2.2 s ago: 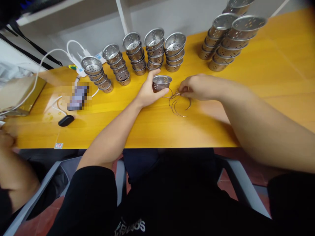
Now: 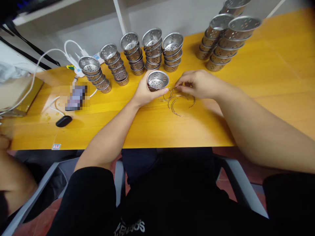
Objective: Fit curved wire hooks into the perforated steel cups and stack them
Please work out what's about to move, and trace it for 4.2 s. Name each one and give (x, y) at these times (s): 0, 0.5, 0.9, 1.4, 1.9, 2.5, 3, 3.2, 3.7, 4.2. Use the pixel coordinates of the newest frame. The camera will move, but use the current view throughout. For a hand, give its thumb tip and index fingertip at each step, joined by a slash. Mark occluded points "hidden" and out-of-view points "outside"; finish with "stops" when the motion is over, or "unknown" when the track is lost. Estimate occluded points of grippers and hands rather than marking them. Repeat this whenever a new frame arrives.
perforated steel cup: (157, 81) (158, 78) (157, 81) (157, 78) (156, 81) (160, 81) (161, 82) (163, 84) (165, 85) (162, 84)
curved wire hook: hidden hidden (179, 83) (177, 76) (181, 79) (181, 77) (178, 74) (174, 73) (171, 79) (166, 84)
left hand: (164, 94)/(159, 74) (161, 88)/(157, 67) (165, 93)/(159, 72) (162, 90)/(156, 68) (165, 92)/(157, 72) (165, 91)/(160, 73) (168, 92)/(162, 73) (172, 92)/(164, 75) (175, 98)/(166, 76) (170, 94)/(166, 78)
right hand: (176, 89)/(170, 90) (176, 88)/(172, 92) (175, 90)/(170, 88) (171, 82)/(173, 80) (172, 79)/(173, 76) (172, 74)/(174, 74) (168, 73)/(174, 76) (168, 74)/(171, 78) (163, 79)/(167, 79) (166, 87)/(170, 84)

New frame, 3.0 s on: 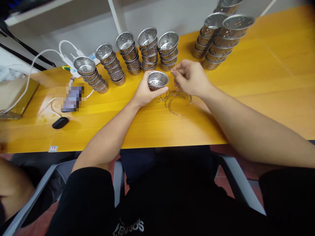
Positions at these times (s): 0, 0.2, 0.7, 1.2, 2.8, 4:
perforated steel cup: (157, 81) (159, 83) (162, 84) (158, 83) (158, 81) (179, 26)
curved wire hook: (174, 73) (170, 73) (167, 78) (162, 83) (158, 82) hidden
left hand: (165, 91)/(158, 73) (169, 91)/(160, 74) (171, 97)/(162, 75) (166, 93)/(162, 77) (163, 91)/(158, 71) (162, 88)/(155, 67)
right hand: (164, 72)/(170, 75) (163, 74)/(167, 77) (159, 79)/(163, 79) (161, 86)/(166, 83) (159, 93)/(156, 86) (170, 48)/(177, 14)

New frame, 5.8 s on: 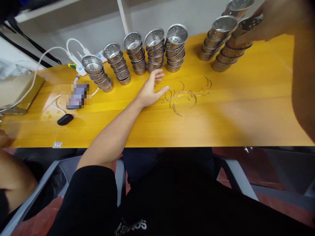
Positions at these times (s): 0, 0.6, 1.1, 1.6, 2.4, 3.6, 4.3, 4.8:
perforated steel cup: hidden hidden (185, 64) (159, 77) (162, 78) (161, 78) (161, 80) (167, 84)
curved wire hook: hidden hidden hidden hidden (176, 94) (175, 88) (180, 68) (172, 77)
left hand: (166, 89)/(163, 71) (165, 89)/(162, 73) (169, 96)/(166, 70) (163, 85)/(156, 69) (166, 87)/(160, 69) (166, 90)/(158, 67) (166, 89)/(159, 69) (175, 96)/(167, 75)

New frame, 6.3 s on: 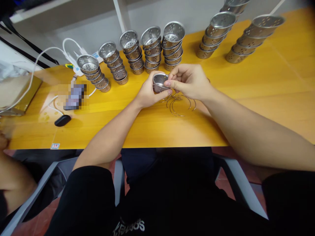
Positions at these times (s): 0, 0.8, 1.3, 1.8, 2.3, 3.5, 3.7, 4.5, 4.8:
perforated steel cup: (160, 83) (159, 79) (160, 80) (160, 79) (159, 78) (192, 61) stops
perforated steel cup: (222, 23) (222, 23) (222, 23) (222, 23) (222, 23) (222, 23) (223, 21) (223, 30) (225, 27)
curved wire hook: (161, 85) (164, 78) (163, 78) (161, 80) (159, 76) hidden hidden hidden hidden
left hand: (169, 94)/(164, 75) (167, 90)/(159, 69) (167, 91)/(159, 69) (166, 92)/(160, 68) (163, 89)/(159, 69) (161, 86)/(159, 72) (162, 86)/(160, 74) (163, 87)/(162, 78) (164, 88)/(162, 78)
right hand: (161, 90)/(168, 81) (163, 86)/(163, 79) (164, 86)/(162, 82) (164, 90)/(158, 86) (160, 95)/(156, 81) (203, 53)/(206, 44) (209, 53)/(219, 28) (179, 69)/(183, 53) (213, 34)/(212, 37)

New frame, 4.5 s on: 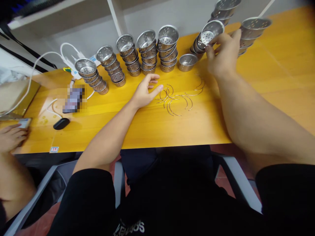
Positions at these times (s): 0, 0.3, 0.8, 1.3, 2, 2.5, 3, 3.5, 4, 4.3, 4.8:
perforated steel cup: (212, 33) (215, 30) (192, 35) (156, 80) (156, 79) (156, 79) (157, 82) (157, 81) (157, 81) (155, 79) (152, 80)
curved wire hook: hidden hidden hidden hidden hidden hidden hidden hidden (168, 103) (168, 97) (172, 71)
left hand: (160, 88)/(159, 79) (161, 88)/(159, 79) (161, 89)/(158, 76) (163, 89)/(157, 69) (160, 90)/(154, 71) (160, 91)/(155, 72) (161, 92)/(157, 74) (161, 90)/(157, 75) (161, 91)/(157, 75) (160, 91)/(155, 71) (160, 91)/(154, 70)
right hand: (174, 71)/(178, 55) (205, 37)/(205, 39) (191, 52)/(189, 50) (162, 93)/(154, 75) (172, 97)/(167, 99) unknown

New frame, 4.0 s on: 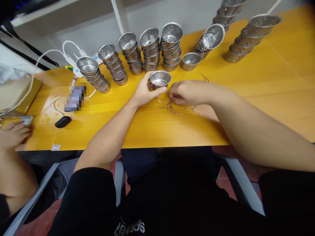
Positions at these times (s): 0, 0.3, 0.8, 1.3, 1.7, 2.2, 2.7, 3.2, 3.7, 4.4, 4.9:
curved wire hook: (170, 102) (170, 97) (175, 70) (174, 68) (175, 68) (175, 68) (175, 68) (168, 75) (168, 78) (161, 83) (160, 84)
left hand: (164, 90)/(159, 74) (162, 90)/(158, 70) (162, 90)/(156, 69) (160, 87)/(154, 65) (162, 90)/(155, 70) (157, 89)/(153, 66) (162, 91)/(155, 71) (167, 97)/(160, 73) (171, 97)/(163, 75) (167, 95)/(163, 75) (167, 95)/(163, 75)
right hand: (175, 99)/(173, 101) (173, 95)/(171, 97) (170, 74)/(164, 68) (171, 69)/(169, 69) (171, 70)/(171, 72) (168, 72)/(174, 73) (168, 73)/(174, 73) (160, 79)/(168, 78) (159, 78)/(167, 77) (160, 84)/(169, 81) (159, 87)/(168, 83)

